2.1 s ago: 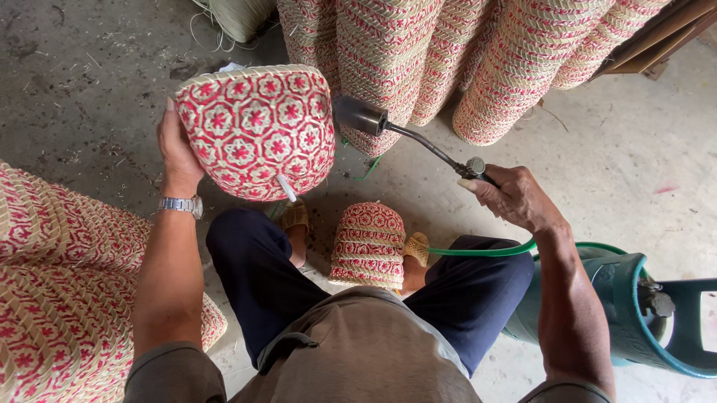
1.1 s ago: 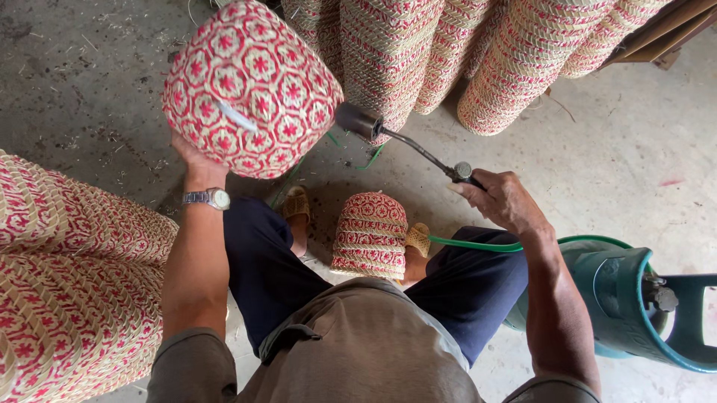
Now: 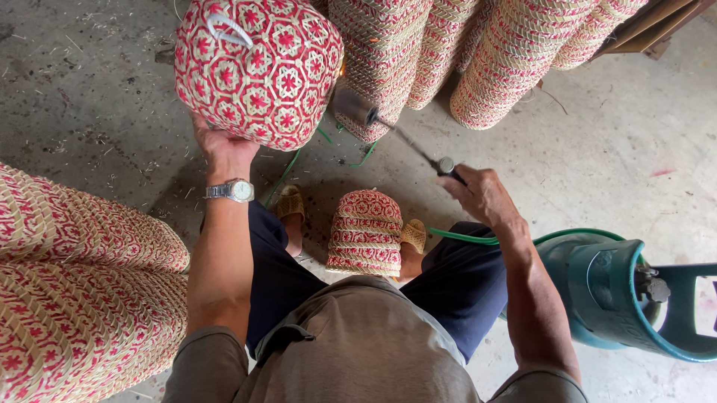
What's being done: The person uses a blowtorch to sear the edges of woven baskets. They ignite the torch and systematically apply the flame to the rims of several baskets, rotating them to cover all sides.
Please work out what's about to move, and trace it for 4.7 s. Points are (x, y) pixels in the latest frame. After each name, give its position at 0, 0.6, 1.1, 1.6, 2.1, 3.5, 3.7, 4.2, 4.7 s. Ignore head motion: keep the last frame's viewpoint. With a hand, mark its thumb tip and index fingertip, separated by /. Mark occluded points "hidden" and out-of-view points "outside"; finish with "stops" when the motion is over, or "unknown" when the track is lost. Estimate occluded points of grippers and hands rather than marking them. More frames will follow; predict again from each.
gas blowtorch with green hose: (399, 134) (386, 157) (391, 148) (404, 139) (402, 137) (397, 135) (403, 130) (398, 153) (398, 99)
red-patterned woven basket with white loop: (258, 69) (266, 63) (263, 70) (254, 79) (260, 88) (282, 110) (283, 111) (270, 104) (293, 120)
left hand: (189, 103)/(224, 77) (198, 99)/(227, 70) (191, 102)/(208, 82) (166, 92)/(191, 69) (182, 85)/(210, 84) (235, 97)/(242, 127) (229, 97)/(247, 116) (202, 97)/(224, 89) (250, 109)/(266, 113)
right hand: (438, 183)/(452, 184) (432, 194)/(447, 196) (436, 192)/(454, 198) (451, 182)/(454, 194) (445, 180)/(458, 196) (441, 170)/(452, 182) (442, 173)/(449, 180) (444, 180)/(455, 192) (440, 134)/(464, 153)

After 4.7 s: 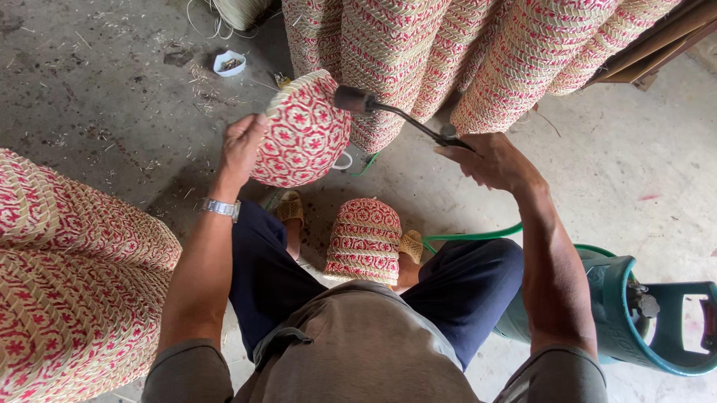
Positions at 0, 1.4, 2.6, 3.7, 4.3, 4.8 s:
gas blowtorch with green hose: (403, 116) (388, 128) (417, 108) (423, 115) (387, 139) (402, 131)
red-patterned woven basket with white loop: (300, 131) (284, 106) (285, 115) (296, 124) (293, 107) (265, 93)
left hand: (260, 118)/(274, 123) (236, 122)/(250, 110) (219, 88)/(228, 82) (235, 99)/(246, 94) (262, 103)/(270, 96) (303, 143)/(306, 131)
right hand: (442, 151)/(463, 170) (432, 179)/(439, 187) (465, 155)/(471, 176) (462, 152)/(483, 176) (437, 177)/(447, 192) (446, 176)/(455, 192)

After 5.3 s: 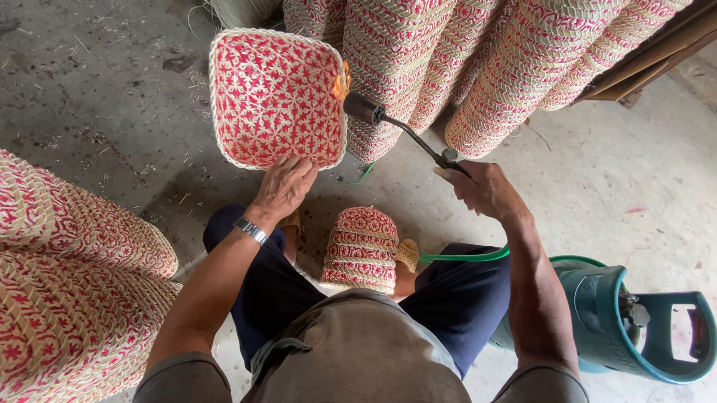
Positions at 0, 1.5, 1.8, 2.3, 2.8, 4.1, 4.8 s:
gas blowtorch with green hose: (406, 129) (416, 56) (414, 50) (375, 99) (378, 59) (325, 130) (304, 125)
red-patterned woven basket with white loop: (278, 98) (345, 130) (356, 173) (377, 198) (373, 173) (283, 104) (247, 89)
left hand: (307, 174)/(313, 165) (404, 191)/(401, 176) (372, 194)/(344, 170) (327, 200)/(329, 187) (333, 206)/(334, 197) (274, 159)/(256, 146) (255, 154)/(231, 142)
right hand: (443, 170)/(451, 184) (402, 137)/(417, 146) (382, 115)/(398, 119) (109, 57)/(131, 54) (119, 64)/(124, 60) (355, 165)/(360, 159) (340, 158)/(348, 154)

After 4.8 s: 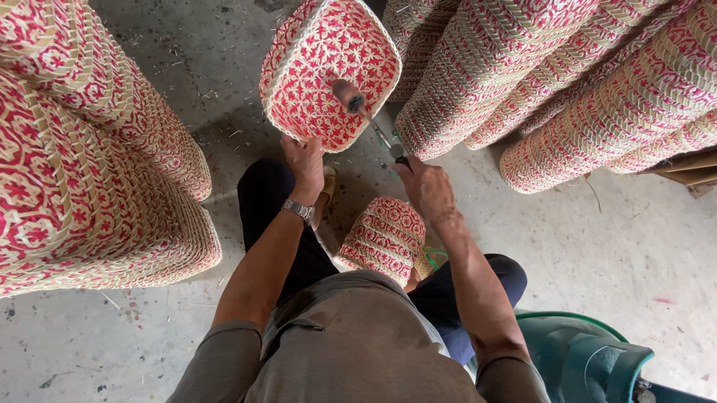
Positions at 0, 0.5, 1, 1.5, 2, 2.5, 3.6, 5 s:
gas blowtorch with green hose: (375, 127) (400, 161) (426, 147) (440, 145) (399, 143) (464, 165) (419, 122) (447, 161)
red-patterned woven basket with white loop: (330, 74) (316, 73) (324, 74) (343, 86) (381, 111) (354, 95) (375, 128) (353, 123)
left hand: (317, 137)/(298, 119) (314, 134)/(286, 116) (311, 135)/(291, 112) (319, 129)/(310, 114) (344, 136)/(341, 128) (312, 102)/(313, 106) (343, 99)/(335, 99) (355, 99)/(355, 79)
right hand: (399, 169)/(407, 167) (429, 209)/(433, 201) (450, 190)/(453, 189) (463, 189)/(462, 194) (427, 185)/(430, 181) (485, 211)/(479, 228) (446, 180)/(445, 187) (482, 208)/(478, 233)

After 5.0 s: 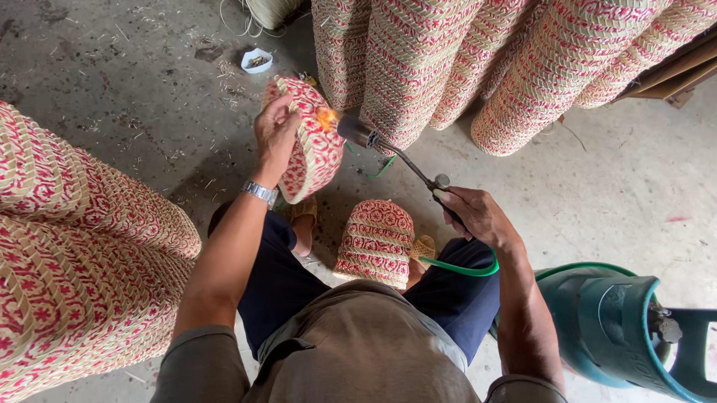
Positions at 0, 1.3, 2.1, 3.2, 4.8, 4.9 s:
gas blowtorch with green hose: (399, 153) (402, 163) (435, 134) (397, 118) (426, 119) (418, 120)
red-patterned woven basket with white loop: (305, 137) (291, 106) (205, 18) (217, 200) (222, 196) (226, 178)
left hand: (297, 114)/(291, 94) (242, 121)/(256, 105) (91, 89)/(100, 63) (240, 235)/(233, 244) (221, 205)/(202, 211) (223, 199)/(210, 202)
right hand: (443, 191)/(447, 216) (446, 192)/(451, 215) (463, 174)/(460, 188) (413, 159)/(413, 171) (433, 165)/(437, 175) (426, 163)/(431, 173)

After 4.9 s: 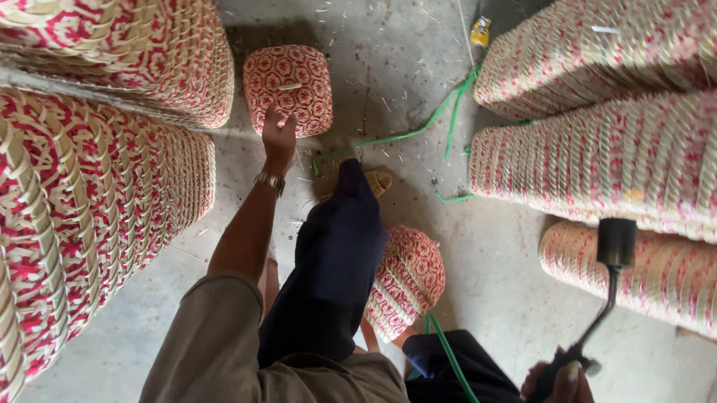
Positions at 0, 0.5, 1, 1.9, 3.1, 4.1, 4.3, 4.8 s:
gas blowtorch with green hose: (609, 302) (638, 360) (632, 384) (578, 330) (591, 323) (678, 396) (684, 401) outside
stack of nested red-patterned baskets: (404, 280) (404, 280) (430, 260) (521, 329) (554, 322) outside stops
red-patterned woven basket with white loop: hidden hidden hidden (505, 305) (539, 330) (590, 253) (589, 249) (587, 244)
left hand: (294, 113)/(274, 99) (483, 262)/(485, 230) (415, 257)/(401, 255) (533, 334)/(512, 330) (571, 334)/(550, 330) (660, 189)/(577, 193) (657, 180)/(575, 187) (651, 163)/(565, 185)
right hand: (576, 366)/(557, 354) outside outside (514, 340)/(510, 348) (529, 345)/(524, 350) outside outside outside

